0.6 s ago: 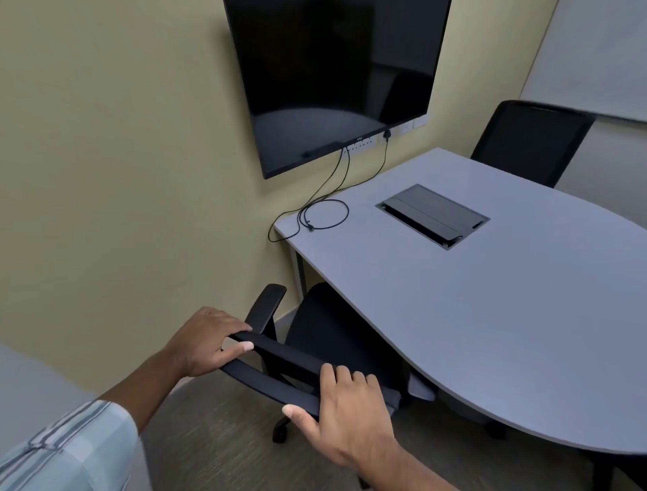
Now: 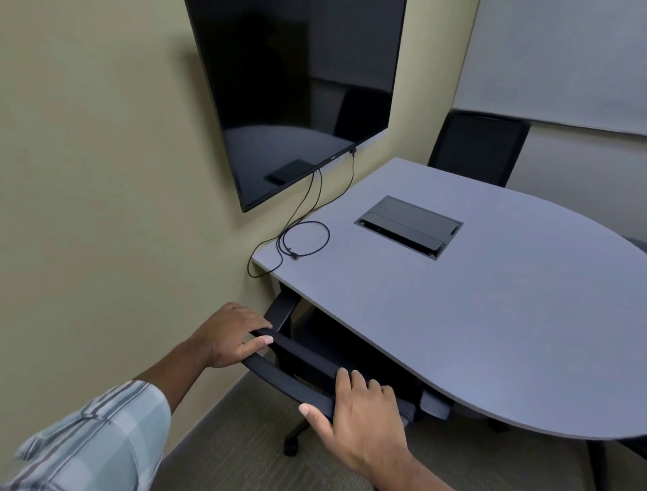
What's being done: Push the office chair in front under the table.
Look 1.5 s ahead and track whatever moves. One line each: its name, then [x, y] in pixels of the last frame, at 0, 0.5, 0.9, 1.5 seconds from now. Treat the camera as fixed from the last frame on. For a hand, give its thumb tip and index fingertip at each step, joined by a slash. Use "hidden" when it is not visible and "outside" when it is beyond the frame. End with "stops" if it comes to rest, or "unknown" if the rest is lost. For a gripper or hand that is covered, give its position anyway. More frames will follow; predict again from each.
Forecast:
black office chair: [313, 366] [309, 337] [311, 315] [308, 310]
left hand: [270, 336]/[270, 328] [273, 300]/[275, 295] [285, 275]/[282, 278] [280, 265]/[282, 271]
right hand: [303, 405]/[346, 376] [295, 354]/[337, 352] [302, 319]/[339, 322] [301, 312]/[337, 316]

